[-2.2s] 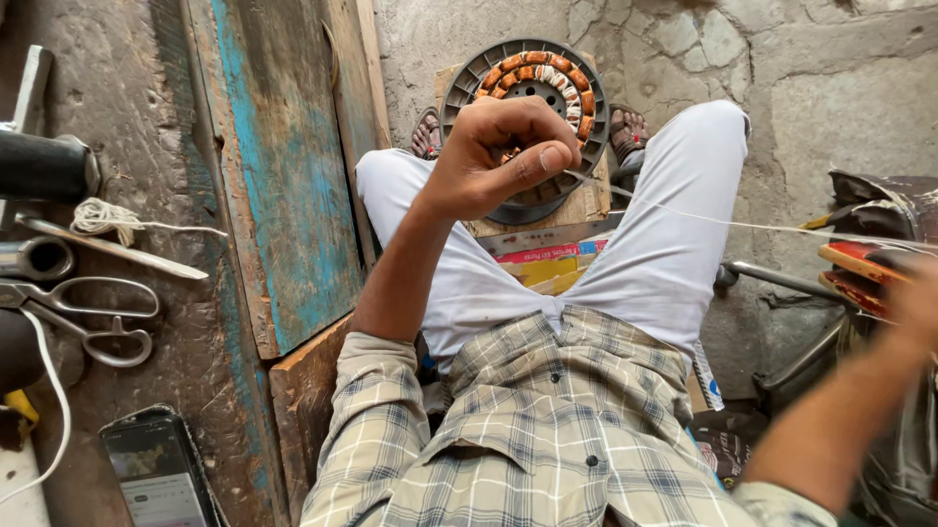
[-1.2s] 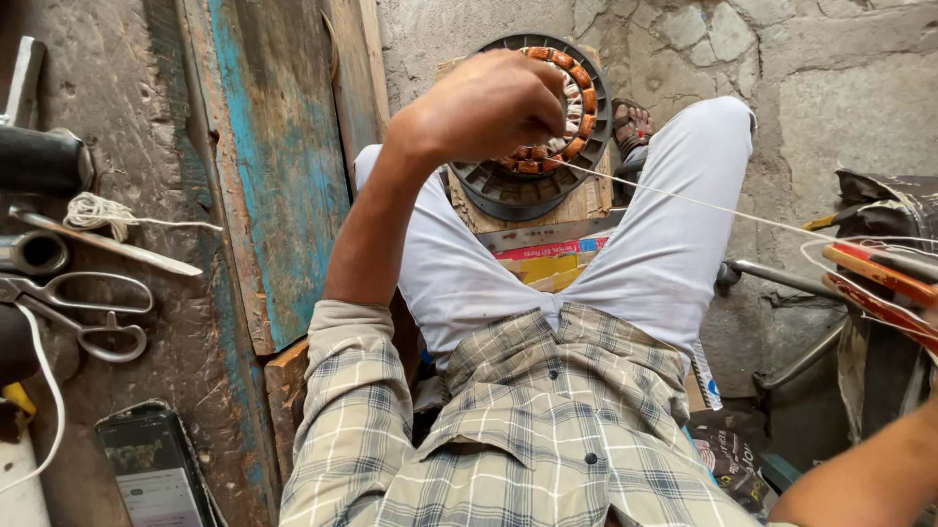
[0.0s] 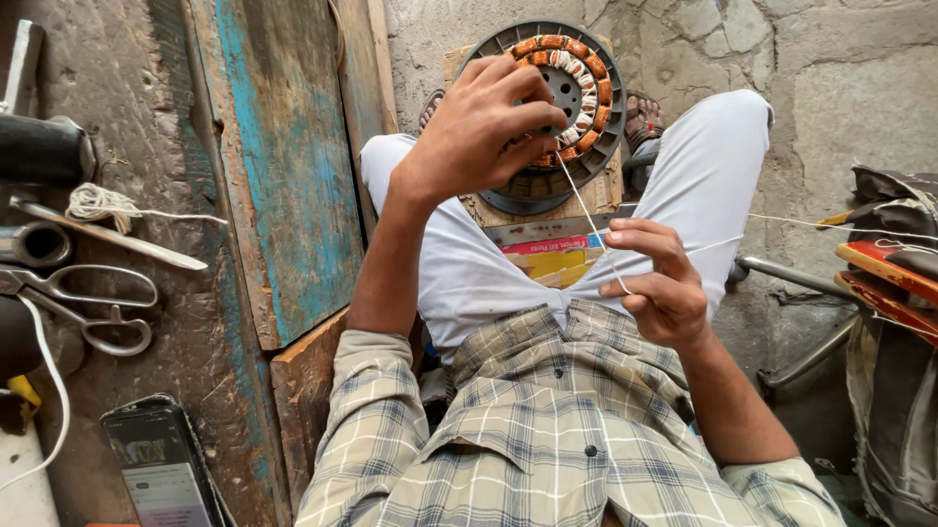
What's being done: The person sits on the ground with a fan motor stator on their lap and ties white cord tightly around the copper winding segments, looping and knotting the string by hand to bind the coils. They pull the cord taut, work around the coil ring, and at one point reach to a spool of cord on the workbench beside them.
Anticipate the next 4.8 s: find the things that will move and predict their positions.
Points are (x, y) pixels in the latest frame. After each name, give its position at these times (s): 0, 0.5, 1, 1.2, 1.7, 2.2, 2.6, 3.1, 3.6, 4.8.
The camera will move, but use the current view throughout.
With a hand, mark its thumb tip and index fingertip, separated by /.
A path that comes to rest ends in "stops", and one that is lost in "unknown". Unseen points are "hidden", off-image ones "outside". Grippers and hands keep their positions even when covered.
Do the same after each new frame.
white binding cord: (604, 249) (565, 248) (569, 230) (575, 229) (573, 236) (572, 230) (569, 229) (600, 251) (670, 250) (602, 207)
left hand: (553, 145)/(561, 127) (552, 170)/(551, 141) (556, 182)/(550, 139) (557, 190)/(551, 138) (556, 189)/(558, 142) (559, 180)/(560, 138) (561, 175)/(555, 131) (580, 211)/(589, 185) (617, 291)/(618, 268) (576, 267)/(555, 219)
right hand: (622, 307)/(606, 287) (585, 311)/(576, 317) (599, 279)/(592, 296) (604, 287)/(596, 300) (576, 309)/(580, 313) (581, 294)/(583, 304) (592, 296)/(591, 310) (606, 305)/(608, 292) (808, 230)/(801, 216) (722, 263)/(700, 220)

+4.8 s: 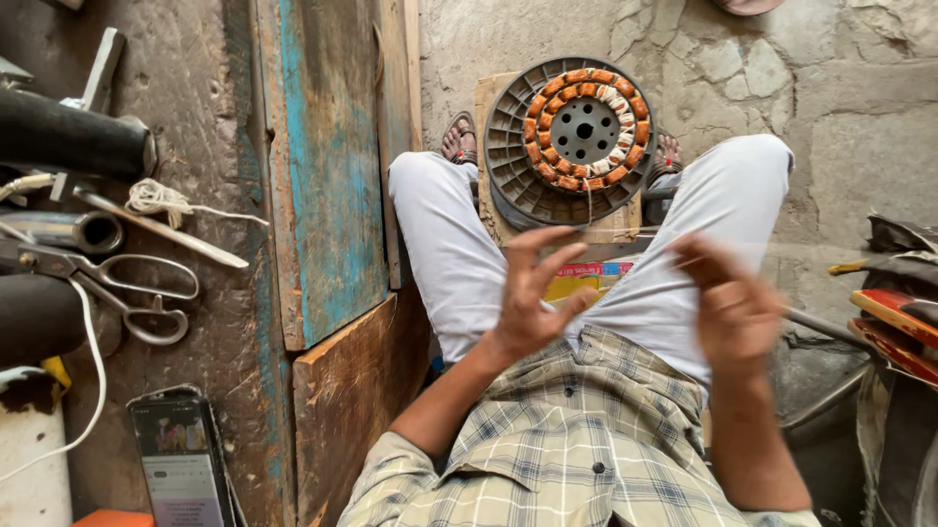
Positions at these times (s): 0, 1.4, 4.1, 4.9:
white binding cord: (623, 237) (716, 287) hidden (585, 256)
left hand: (594, 293)/(576, 246) (527, 276)/(513, 249) (569, 283)/(565, 242) (588, 275)/(593, 270)
right hand: (739, 301)/(719, 257) outside (524, 191)/(518, 180) (604, 275)/(622, 266)

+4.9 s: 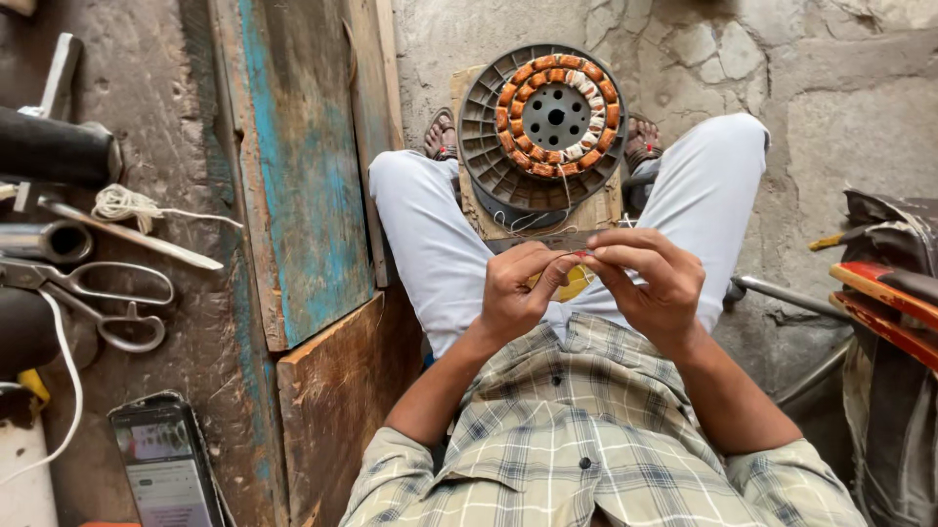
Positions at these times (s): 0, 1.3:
left hand: (568, 260)/(574, 255) (556, 212)/(545, 192)
right hand: (584, 259)/(600, 249) (560, 130)/(570, 116)

